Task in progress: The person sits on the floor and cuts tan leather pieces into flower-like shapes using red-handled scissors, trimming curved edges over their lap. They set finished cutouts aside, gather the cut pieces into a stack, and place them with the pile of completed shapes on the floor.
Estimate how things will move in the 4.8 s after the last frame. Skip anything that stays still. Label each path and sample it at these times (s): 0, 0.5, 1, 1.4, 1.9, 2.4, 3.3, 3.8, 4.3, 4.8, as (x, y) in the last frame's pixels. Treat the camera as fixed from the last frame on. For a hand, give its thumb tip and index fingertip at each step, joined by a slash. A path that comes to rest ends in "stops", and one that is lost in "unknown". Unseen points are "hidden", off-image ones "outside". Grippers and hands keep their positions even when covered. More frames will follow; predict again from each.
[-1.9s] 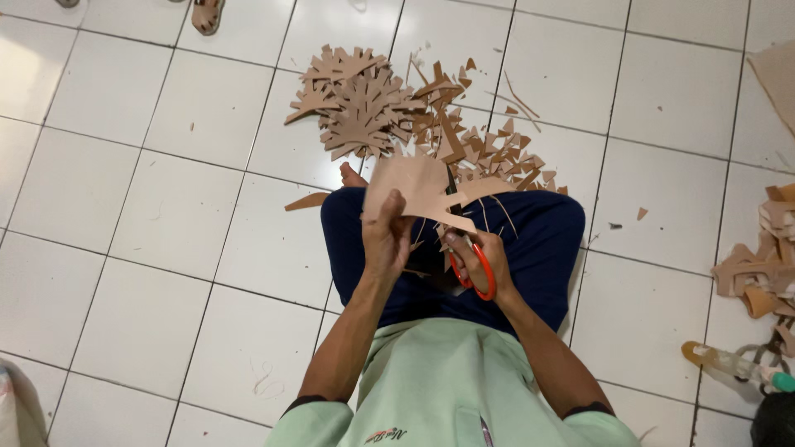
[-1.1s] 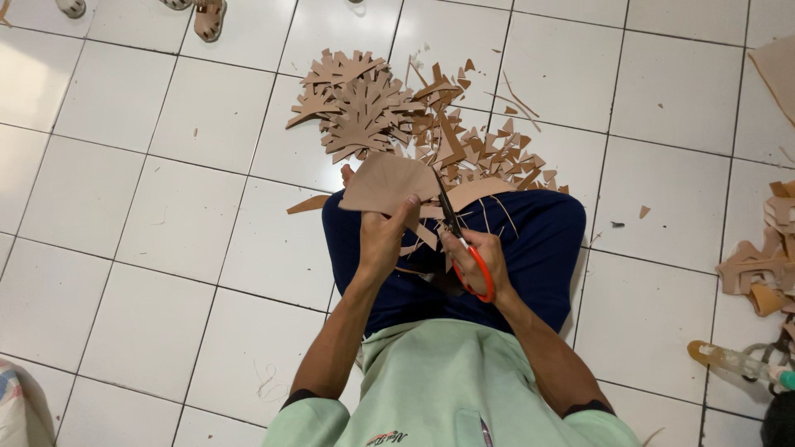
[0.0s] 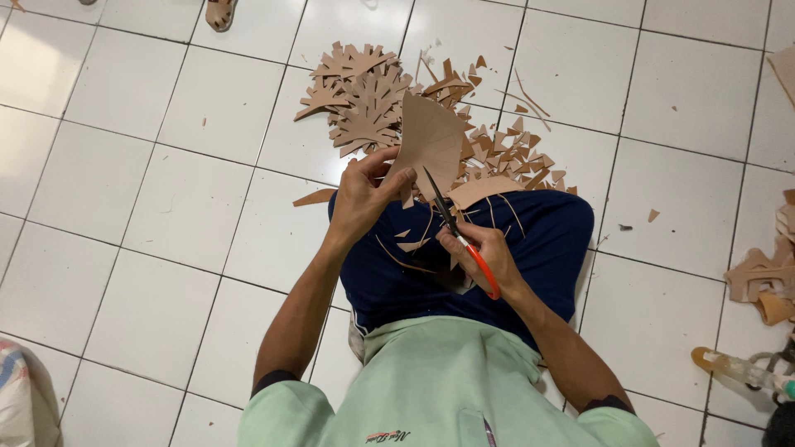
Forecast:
red-handled scissors: (457, 236) (459, 236) (465, 238) (468, 237) (476, 236) (476, 231) (486, 227) (488, 202) (457, 226) (459, 227)
tan leather flower cutout: (429, 147) (443, 167) (442, 177) (435, 184) (436, 199) (453, 196) (415, 172) (448, 168) (433, 141) (439, 145)
left hand: (410, 172)/(410, 152) (422, 189)/(421, 182) (430, 201)/(428, 196) (422, 183)/(418, 167) (425, 195)/(409, 199) (436, 209)/(426, 210) (407, 175)/(407, 159) (442, 200)/(434, 177) (427, 173)/(412, 147) (430, 180)/(416, 151)
right hand: (444, 239)/(442, 243) (447, 241)/(440, 241) (455, 241)/(441, 245) (459, 240)/(445, 249) (468, 239)/(459, 257) (467, 235)/(459, 235) (473, 221)/(465, 227) (459, 201)/(463, 201) (447, 225)/(439, 222) (447, 228)/(443, 234)

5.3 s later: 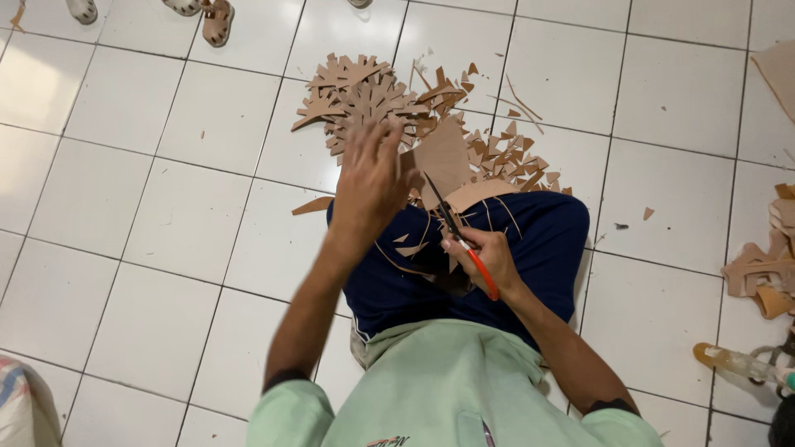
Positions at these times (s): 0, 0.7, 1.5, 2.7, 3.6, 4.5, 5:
red-handled scissors: (458, 238) (462, 237) (468, 230) (462, 232) (477, 211) (453, 231) (458, 232)
tan leather flower cutout: (437, 161) (451, 187) (437, 191) (404, 181) (448, 200) (421, 160) (423, 166)
left hand: (413, 170)/(396, 123) (426, 190)/(429, 170) (425, 191)/(416, 188) (404, 176)/(404, 174) (429, 199)/(418, 173) (422, 190)/(411, 163) (429, 195)/(418, 166)
right hand: (445, 242)/(446, 242) (452, 244)/(435, 244) (458, 233)/(465, 256) (450, 237)/(443, 234) (454, 215)/(461, 212) (445, 233)/(434, 228) (446, 234)/(449, 255)

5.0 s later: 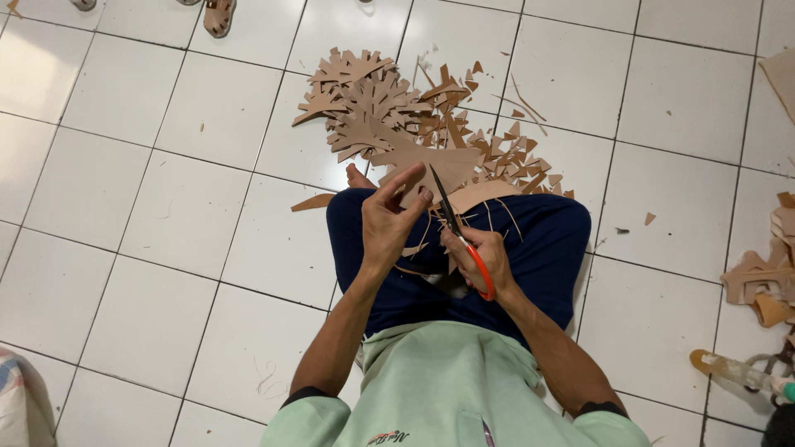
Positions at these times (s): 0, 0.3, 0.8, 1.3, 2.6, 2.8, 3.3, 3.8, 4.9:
red-handled scissors: (458, 233) (457, 234) (463, 233) (467, 230) (470, 243) (499, 208) (479, 206) (452, 230) (462, 233)
tan leather flower cutout: (425, 166) (430, 177) (434, 193) (434, 198) (462, 206) (448, 225) (420, 173) (408, 155) (421, 188)
left hand: (430, 195)/(419, 166) (413, 184)/(373, 138) (424, 201)/(416, 171) (409, 204)/(397, 185) (446, 200)/(439, 191) (435, 217)/(431, 199) (434, 202)/(428, 182) (424, 186)/(408, 158) (423, 199)/(390, 151)
right hand: (446, 234)/(449, 256) (447, 239)/(439, 245) (451, 237)/(448, 251) (461, 235)/(453, 249) (464, 230)/(453, 243) (490, 209)/(474, 207) (448, 201)/(452, 207) (445, 231)/(434, 225) (450, 236)/(433, 233)

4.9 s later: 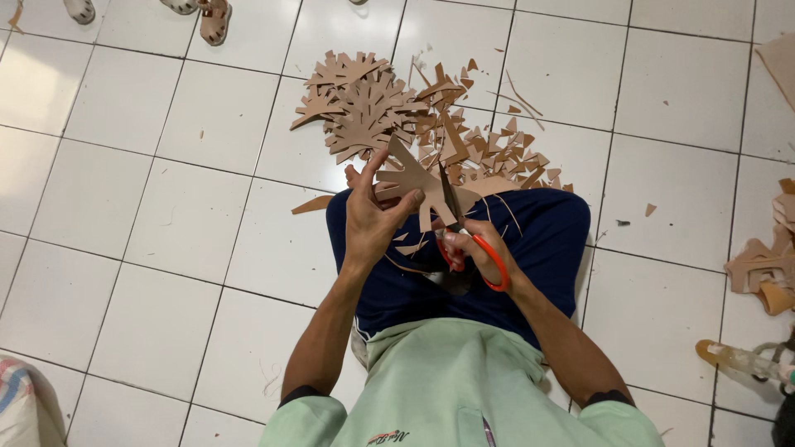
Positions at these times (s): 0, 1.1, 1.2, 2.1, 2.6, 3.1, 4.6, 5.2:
red-handled scissors: (462, 230) (470, 239) (471, 240) (471, 247) (501, 226) (496, 227) (461, 213) (463, 224)
tan leather flower cutout: (420, 186) (450, 210) (456, 209) (457, 200) (355, 96) stops
tan leather sheet with traced pattern: (486, 187) (486, 187) (486, 187) (486, 187) (486, 187) (486, 187) (397, 130) (403, 130)
left hand: (421, 196)/(387, 150) (424, 217)/(431, 205) (423, 225)/(434, 215) (433, 184)/(422, 161) (383, 150)/(368, 146) (438, 148)/(429, 138) (397, 169)/(398, 168) (404, 170)/(403, 170)
right hand: (450, 233)/(433, 230) (462, 231)/(455, 242) (471, 222)/(459, 240) (465, 228)/(462, 254) (490, 213)/(481, 227) (494, 202)/(474, 222) (456, 218)/(448, 222) (454, 230)/(452, 233)

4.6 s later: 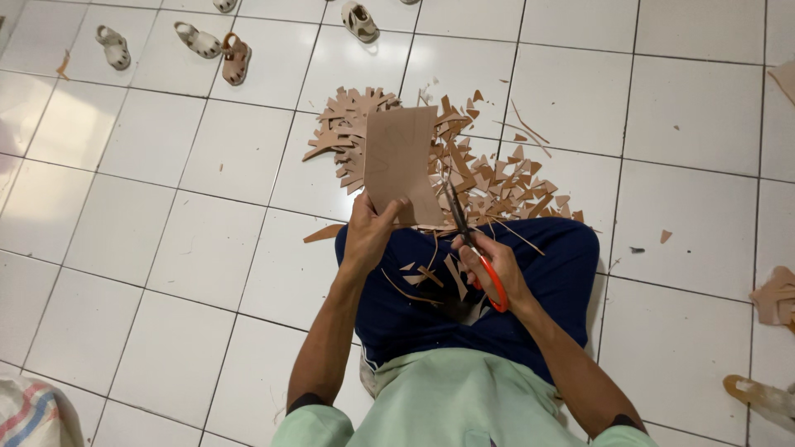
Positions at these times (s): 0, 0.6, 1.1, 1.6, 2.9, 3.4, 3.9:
red-handled scissors: (468, 242) (470, 254) (476, 254) (471, 254) (486, 265) (518, 217) (478, 238)
tan leather sheet with traced pattern: (401, 165) (407, 166) (430, 182) (425, 193) (454, 233) (453, 228) (395, 184)
left hand: (404, 200)/(405, 199) (410, 202)/(409, 201) (429, 215)/(429, 207) (424, 205)/(417, 186) (455, 221)/(440, 193) (447, 221)/(433, 185) (422, 198)/(426, 198)
right hand: (462, 248)/(456, 251) (460, 260)/(459, 262) (463, 251)/(462, 263) (458, 260)/(464, 278) (474, 260)/(468, 274) (486, 226)/(494, 216) (466, 234)/(462, 235)

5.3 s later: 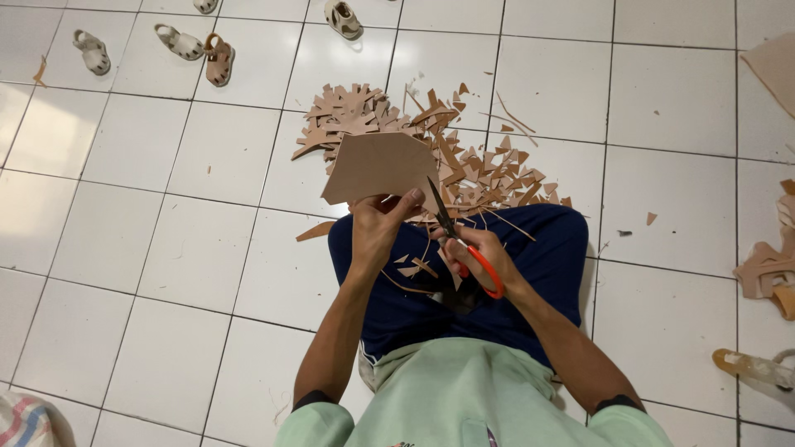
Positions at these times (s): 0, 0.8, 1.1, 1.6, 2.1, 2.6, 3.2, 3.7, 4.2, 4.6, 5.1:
red-handled scissors: (456, 241) (458, 238) (463, 241) (450, 245) (456, 250) (463, 249) (471, 248) (471, 237) (475, 232) (478, 233) (492, 211)
tan leather sheet with traced pattern: (381, 170) (392, 186) (378, 145) (397, 152) (405, 157) (428, 174) (425, 192) (425, 200) (440, 212) (447, 213) (426, 186)
left hand: (416, 193)/(415, 191) (424, 200)/(428, 195) (402, 177)/(377, 164) (414, 201)/(396, 163) (420, 208)/(402, 170) (439, 222)/(425, 188) (395, 190)/(390, 170) (395, 214)/(384, 203) (426, 238)/(409, 241) (430, 241)/(414, 244) (438, 211)/(426, 196)
right hand: (450, 240)/(434, 238) (465, 228)/(439, 243) (456, 238)/(444, 248) (440, 249)/(435, 247) (442, 252)/(449, 268) (452, 252)/(438, 251) (461, 255)/(446, 259) (467, 245)/(450, 251) (465, 234)/(466, 256) (474, 229)/(460, 250) (459, 206)/(467, 196)

